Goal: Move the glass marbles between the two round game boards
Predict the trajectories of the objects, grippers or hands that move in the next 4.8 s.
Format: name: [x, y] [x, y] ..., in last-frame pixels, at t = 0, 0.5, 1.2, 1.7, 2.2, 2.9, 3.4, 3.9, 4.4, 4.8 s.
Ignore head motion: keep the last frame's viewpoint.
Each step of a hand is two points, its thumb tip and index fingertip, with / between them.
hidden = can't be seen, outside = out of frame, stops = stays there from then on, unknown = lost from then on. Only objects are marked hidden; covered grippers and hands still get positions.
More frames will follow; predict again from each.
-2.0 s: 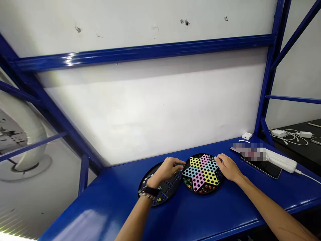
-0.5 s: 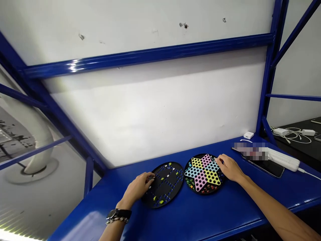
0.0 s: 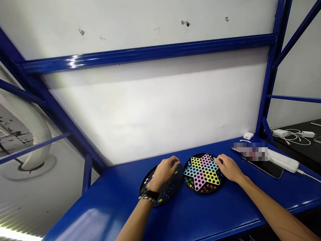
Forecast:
left hand: [180, 162]/[180, 163] [177, 163]/[181, 163] [160, 192]/[158, 191] [168, 193]/[165, 200] [160, 172]/[158, 180] [178, 167]/[175, 169] [182, 166]/[178, 171] [189, 151]/[187, 155] [204, 154]/[203, 154] [200, 155]/[203, 155]

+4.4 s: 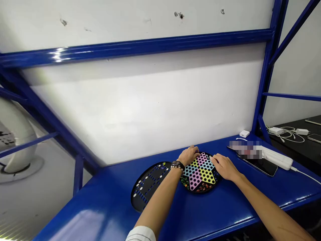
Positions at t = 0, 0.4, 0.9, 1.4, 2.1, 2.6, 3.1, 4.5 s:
round game board lid with black underside: [153, 186] [153, 186] [153, 186] [153, 186] [153, 186] [153, 187] [149, 185] [199, 172]
left hand: [199, 153]/[198, 153] [196, 154]/[199, 153] [181, 151]/[187, 150] [166, 160]/[169, 160] [192, 155]/[196, 157] [163, 194]/[161, 188] [131, 180]/[129, 187] [189, 170]/[188, 157]
right hand: [211, 157]/[215, 166] [211, 157]/[216, 166] [211, 157]/[215, 166] [211, 157]/[215, 166] [211, 157]/[215, 166] [211, 156]/[216, 164] [211, 161]/[209, 159] [205, 173]/[206, 157]

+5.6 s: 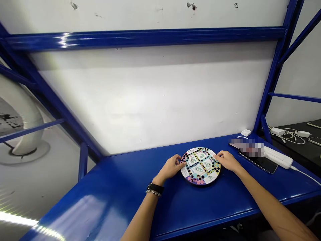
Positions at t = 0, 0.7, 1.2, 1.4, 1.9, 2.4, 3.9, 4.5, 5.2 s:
round game board lid with black underside: [200, 166] [202, 164] [151, 147] [139, 162] [156, 169] stops
green glass marbles: [186, 173] [186, 173] [186, 173] [186, 173] [186, 173] hidden hidden [169, 164] [171, 165]
left hand: [186, 162]/[182, 161] [187, 158]/[183, 158] [145, 156]/[137, 158] [158, 170]/[155, 171] [184, 177]/[187, 174] [186, 177]/[187, 173] [182, 164]/[177, 171] [170, 159]/[171, 157] [183, 173]/[185, 171]
right hand: [214, 155]/[217, 159] [213, 155]/[220, 156] [219, 143]/[219, 150] [217, 144]/[218, 151] [211, 158]/[214, 161] stops

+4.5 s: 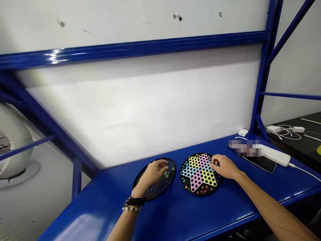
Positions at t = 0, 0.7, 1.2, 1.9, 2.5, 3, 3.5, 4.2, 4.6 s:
left hand: [169, 167]/[170, 165] [183, 181]/[185, 179] [188, 188]/[189, 190] [166, 172]/[167, 172] [193, 183]/[195, 182] [204, 189]/[206, 191] [209, 188]/[206, 188] [201, 188]/[206, 186] [184, 185]/[188, 186]

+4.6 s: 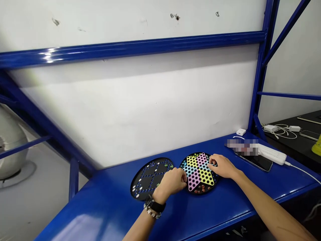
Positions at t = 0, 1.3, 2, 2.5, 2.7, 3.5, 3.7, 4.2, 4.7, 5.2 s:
left hand: [182, 184]/[186, 185] [202, 189]/[205, 190] [203, 183]/[206, 190] [203, 185]/[205, 190] [202, 185]/[204, 191] [199, 193]/[205, 195] [196, 183]/[200, 188] [182, 169]/[182, 171] [171, 167]/[172, 164] [197, 185]/[198, 192]

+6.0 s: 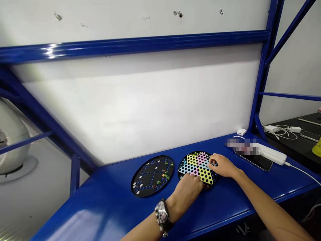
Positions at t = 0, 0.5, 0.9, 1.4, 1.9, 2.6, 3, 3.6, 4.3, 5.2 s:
left hand: [199, 186]/[198, 190] [197, 195]/[197, 189] [199, 195]/[196, 188] [196, 190]/[195, 189] [161, 172]/[163, 171] [199, 185]/[205, 188] unknown

